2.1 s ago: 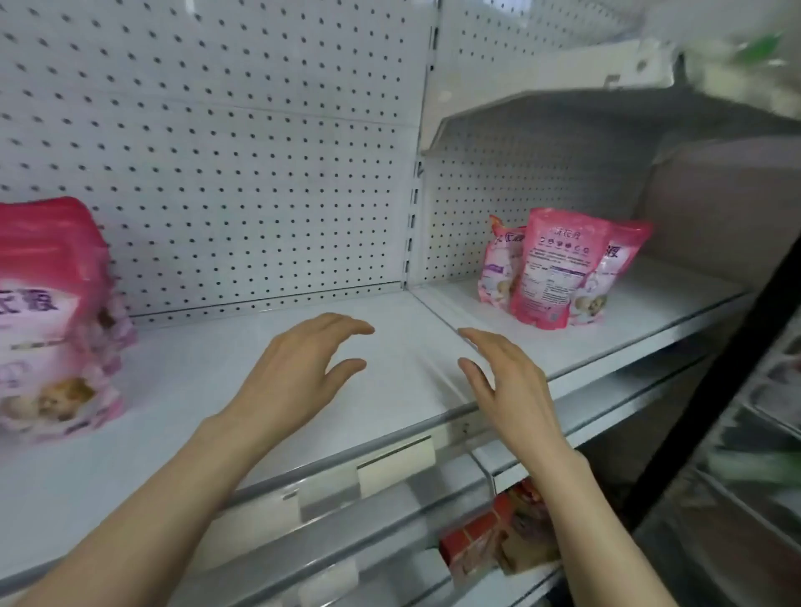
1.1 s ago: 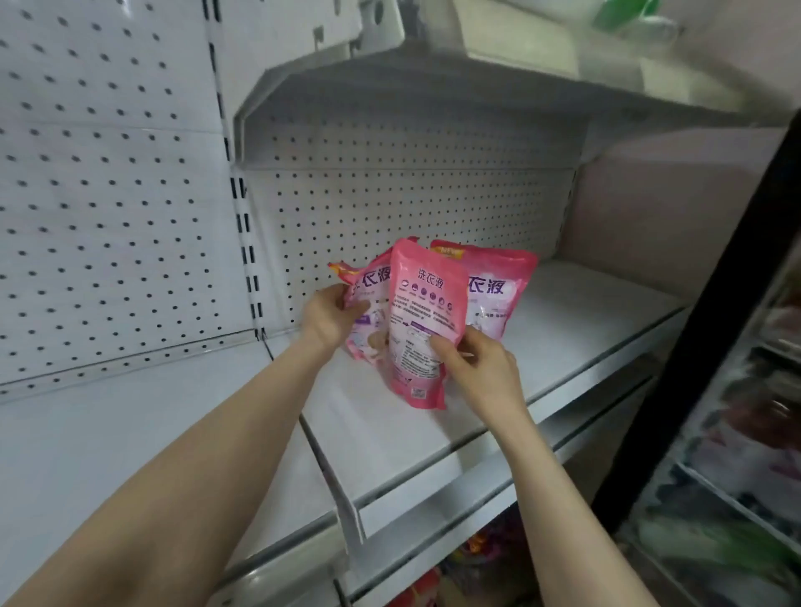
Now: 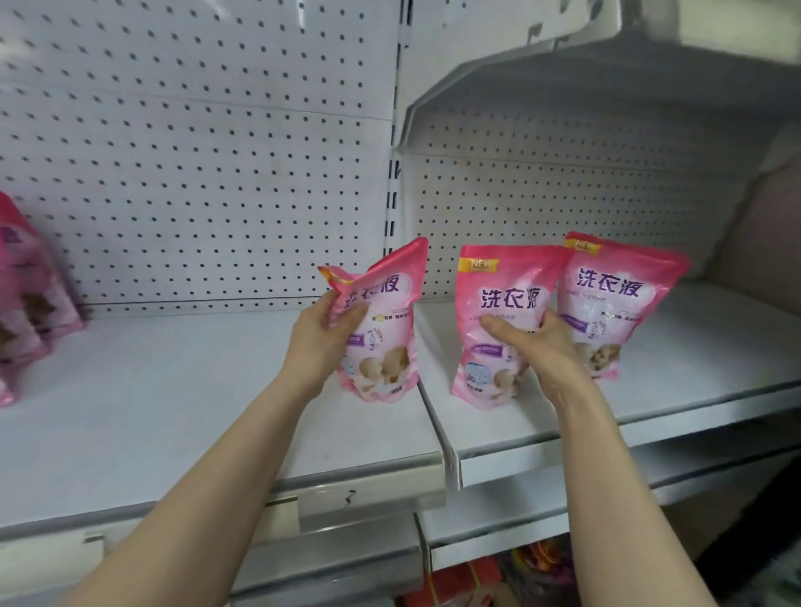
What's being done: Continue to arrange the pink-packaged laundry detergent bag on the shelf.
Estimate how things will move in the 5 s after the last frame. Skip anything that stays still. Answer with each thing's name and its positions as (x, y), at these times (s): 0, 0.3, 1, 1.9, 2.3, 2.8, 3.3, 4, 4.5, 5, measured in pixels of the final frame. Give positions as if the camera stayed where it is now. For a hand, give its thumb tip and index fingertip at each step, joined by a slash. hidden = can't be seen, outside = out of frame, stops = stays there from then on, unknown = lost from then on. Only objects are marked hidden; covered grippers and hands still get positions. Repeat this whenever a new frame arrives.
pink laundry detergent pouch: (379, 325) (297, 345) outside outside outside outside outside outside outside outside
pink laundry detergent pouch: (501, 325) (470, 316) outside outside outside outside outside outside outside outside
left hand: (367, 305)/(368, 295) (271, 321)/(272, 307) outside outside outside outside outside outside outside outside
right hand: (483, 324)/(498, 303) (449, 305)/(466, 291) outside outside outside outside outside outside outside outside

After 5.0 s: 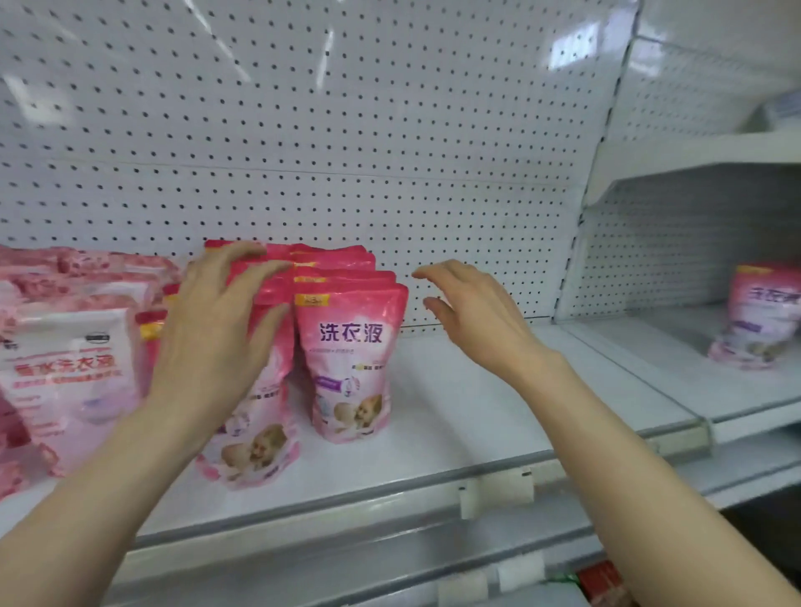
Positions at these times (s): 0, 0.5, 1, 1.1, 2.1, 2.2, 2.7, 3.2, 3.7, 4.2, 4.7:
pink laundry detergent pouch: (250, 411) (250, 411) (250, 411) (250, 411) (250, 411) (250, 411) (245, 394) (238, 399) (232, 402) stops
pink laundry detergent pouch: (760, 315) (760, 315) (761, 317) (751, 319) (525, 342) (500, 341) (353, 373) (348, 396) (355, 397) stops
left hand: (281, 311)/(277, 264) (593, 327)/(596, 306) (701, 341)/(696, 319) (698, 344)/(688, 319) (512, 349)/(491, 301) (435, 324)/(425, 285) (219, 312)/(226, 310) (266, 302)/(259, 302) (254, 253)/(257, 250) (252, 264)/(255, 260) (257, 247)/(257, 246)
right hand: (430, 297)/(418, 271) (703, 356)/(695, 331) (785, 303)/(798, 293) (782, 296)/(782, 296) (552, 293)/(557, 296) (522, 293)/(522, 292) (347, 307)/(350, 308) (315, 322)/(314, 308) (330, 256)/(328, 253) (318, 272)/(325, 268) (315, 249)/(328, 256)

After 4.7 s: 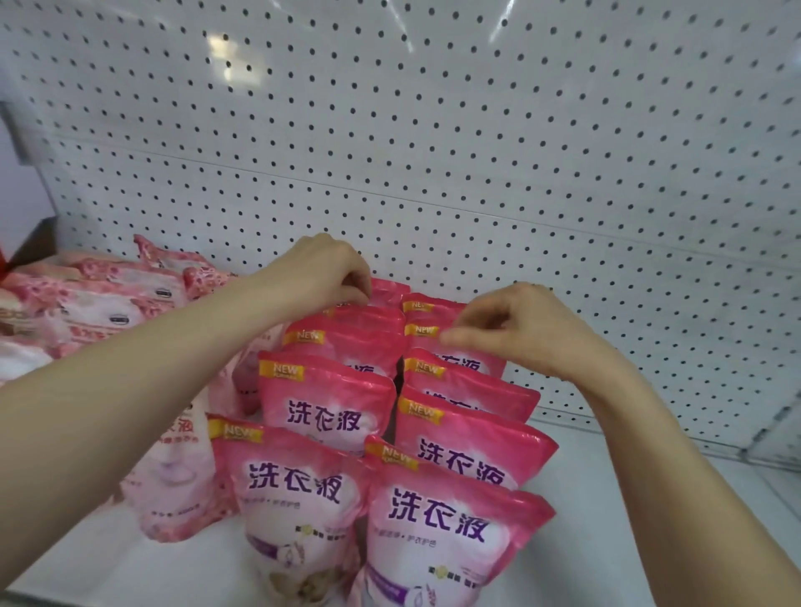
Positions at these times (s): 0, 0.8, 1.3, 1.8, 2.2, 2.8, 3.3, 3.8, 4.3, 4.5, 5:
pink laundry detergent pouch: (298, 507) (298, 507) (298, 507) (298, 507) (305, 501) (304, 530) (283, 570) (283, 570) (282, 561) (276, 561) (271, 553)
pink laundry detergent pouch: (469, 453) (469, 453) (463, 450) (451, 544) (451, 544) (451, 544) (451, 544) (451, 544) (451, 544) (451, 544) (446, 453)
pink laundry detergent pouch: (441, 538) (441, 538) (441, 538) (441, 538) (446, 510) (443, 538) (452, 522) (459, 519) (447, 574) (448, 565) (448, 550)
left hand: (371, 301)/(371, 298) (355, 341)/(369, 332) (360, 385)/(362, 379) (350, 473)/(361, 429) (352, 427)/(335, 439) (378, 435)/(324, 462) (451, 485)/(450, 451) (458, 465)/(449, 447) (318, 433)/(274, 457) (321, 426)/(277, 446) (295, 443)/(298, 439)
right hand: (438, 345)/(451, 345) (451, 367)/(450, 361) (455, 408)/(494, 418) (394, 478)/(425, 423) (427, 466)/(476, 469) (472, 576)/(502, 488) outside outside (391, 480)/(421, 468) (401, 448)/(422, 444) (463, 411)/(456, 396)

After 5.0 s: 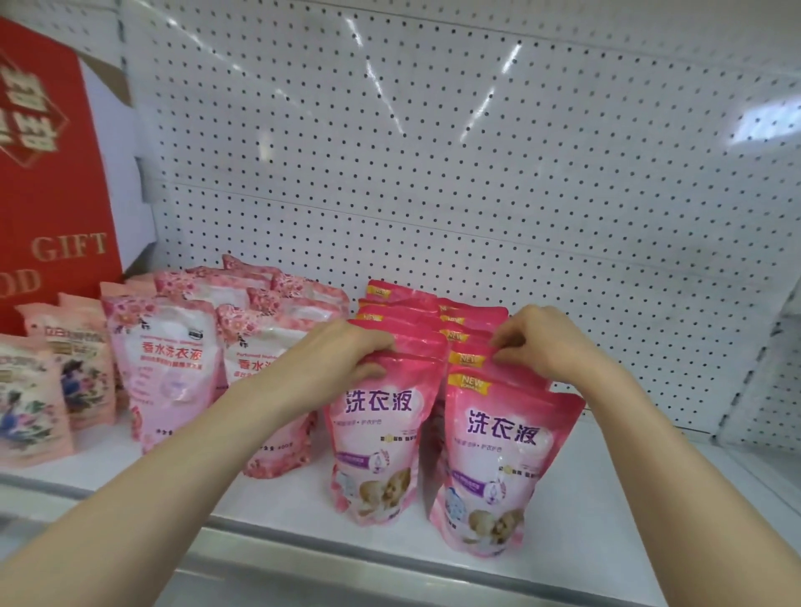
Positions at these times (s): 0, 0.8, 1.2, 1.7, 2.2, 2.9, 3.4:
pink laundry detergent pouch: (378, 436) (283, 410) stops
pink laundry detergent pouch: (491, 372) (473, 362) stops
left hand: (386, 369)/(388, 367) (201, 308)/(199, 318) (209, 317)/(194, 318) (204, 276)/(224, 266) (209, 287)/(188, 284) (20, 338)/(46, 340) (53, 348)/(44, 352)
right hand: (495, 359)/(488, 351) (276, 326)/(290, 322) (275, 333)/(274, 316) (293, 300)/(295, 287) (291, 310)/(303, 308) (168, 306)/(186, 294) (184, 306)/(188, 295)

